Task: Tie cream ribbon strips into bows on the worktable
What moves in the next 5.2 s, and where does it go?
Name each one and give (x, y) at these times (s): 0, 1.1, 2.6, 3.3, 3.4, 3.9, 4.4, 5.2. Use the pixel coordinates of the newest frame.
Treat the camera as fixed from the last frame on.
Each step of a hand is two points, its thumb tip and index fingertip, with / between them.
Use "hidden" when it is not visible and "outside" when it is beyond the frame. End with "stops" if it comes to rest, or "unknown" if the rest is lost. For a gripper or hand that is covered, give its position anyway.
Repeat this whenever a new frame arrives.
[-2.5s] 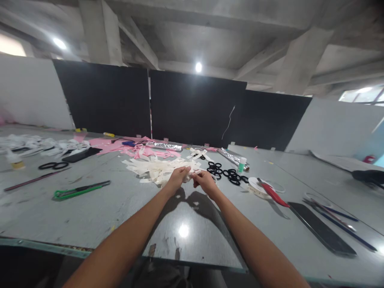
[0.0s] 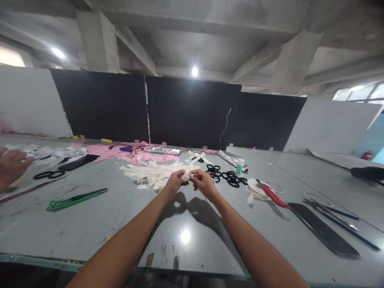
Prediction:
left hand: (191, 177)/(188, 178) (188, 179)/(190, 177) (187, 179)/(190, 176) (185, 172)/(187, 169) (186, 170)/(187, 168) (191, 175)/(192, 174) (192, 174)/(190, 174) (192, 173)/(192, 177)

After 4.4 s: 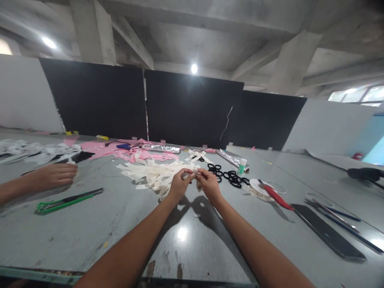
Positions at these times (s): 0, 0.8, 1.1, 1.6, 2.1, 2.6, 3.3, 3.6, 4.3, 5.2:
right hand: (196, 175)/(194, 171) (196, 176)/(192, 173) (195, 176)/(192, 174) (196, 175)/(193, 172) (197, 173)/(202, 169) (199, 173)/(204, 167) (199, 171)/(200, 174) (199, 174)/(197, 170) (204, 169)/(203, 165) (199, 173)/(199, 176)

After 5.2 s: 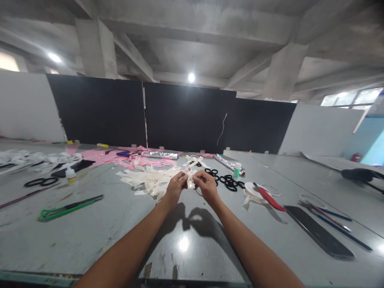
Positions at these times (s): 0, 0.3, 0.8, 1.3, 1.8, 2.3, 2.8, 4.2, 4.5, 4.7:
left hand: (189, 175)/(191, 174) (183, 172)/(185, 169) (189, 176)/(190, 172) (191, 178)/(190, 170) (192, 181)/(191, 176) (190, 178)/(190, 176) (188, 176)/(188, 180) (190, 179)/(192, 177) (190, 179)/(192, 176) (189, 178)/(189, 178)
right hand: (194, 177)/(194, 180) (194, 175)/(194, 173) (191, 178)/(191, 180) (192, 177)/(191, 176) (198, 176)/(197, 171) (194, 175)/(192, 175) (192, 176)/(195, 181) (198, 173)/(199, 177) (197, 174)/(200, 176) (194, 176)/(195, 176)

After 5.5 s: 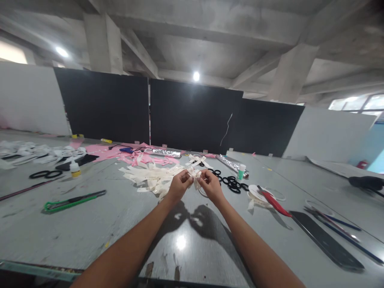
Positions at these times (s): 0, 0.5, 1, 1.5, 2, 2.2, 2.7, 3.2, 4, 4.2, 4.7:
cream ribbon strip / bow: (194, 176) (194, 176) (193, 178) (192, 177) (192, 177) (191, 176) (192, 175) (193, 173) (197, 174) (197, 173) (207, 191)
left hand: (196, 178)/(192, 179) (196, 180)/(192, 181) (193, 177)/(196, 178) (195, 178)/(194, 178) (193, 178)/(196, 175) (193, 178)/(193, 177) (192, 174)/(197, 172) (194, 176)/(198, 169) (195, 173)/(197, 166) (197, 173)/(199, 164) (211, 200)/(205, 172)
right hand: (198, 178)/(198, 178) (196, 179)/(197, 178) (198, 176)/(199, 180) (199, 176)/(200, 181) (201, 175)/(199, 181) (199, 177)/(197, 181) (201, 174)/(198, 183) (196, 179)/(200, 189) (205, 170)/(199, 180) (206, 169)/(201, 181) (221, 181)/(218, 200)

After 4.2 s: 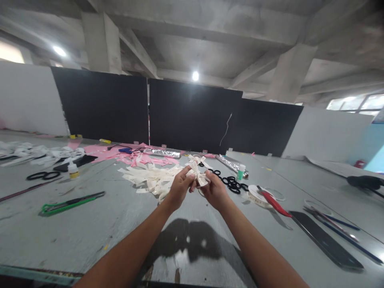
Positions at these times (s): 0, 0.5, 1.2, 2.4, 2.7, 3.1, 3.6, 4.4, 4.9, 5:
cream ribbon strip / bow: (197, 174) (207, 192) (208, 214) (202, 195) (205, 198) (209, 217) (207, 210) (211, 215) (214, 223) (215, 222)
left hand: (196, 174)/(198, 165) (211, 202)/(204, 173) (206, 214)/(201, 192) (205, 200)/(191, 181) (207, 203)/(197, 184) (206, 226)/(196, 192) (192, 221)/(191, 188) (209, 235)/(195, 195) (210, 235)/(203, 202) (210, 236)/(202, 199)
right hand: (206, 170)/(201, 183) (221, 182)/(218, 202) (214, 237)/(214, 234) (216, 207)/(210, 200) (210, 207)/(200, 196) (215, 234)/(205, 195) (223, 225)/(208, 189) (227, 242)/(212, 193) (221, 238)/(213, 197) (225, 235)/(215, 195)

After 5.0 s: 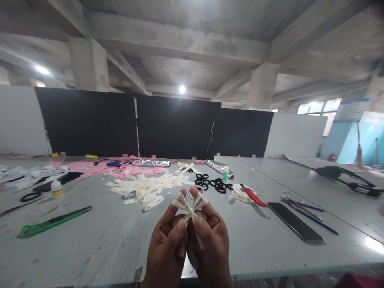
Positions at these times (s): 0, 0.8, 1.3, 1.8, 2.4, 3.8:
cream ribbon strip / bow: (191, 210) (185, 219) (178, 217) (181, 217) (178, 217) (183, 208)
left hand: (185, 218)/(182, 195) (185, 214)/(185, 216) (177, 207)/(174, 217) (176, 205)/(177, 218) (180, 210)/(177, 216) (181, 202)/(179, 212)
right hand: (195, 215)/(192, 189) (188, 222)/(180, 208) (210, 213)/(196, 209) (188, 212)/(192, 218) (185, 212)/(186, 215) (185, 209)/(185, 216)

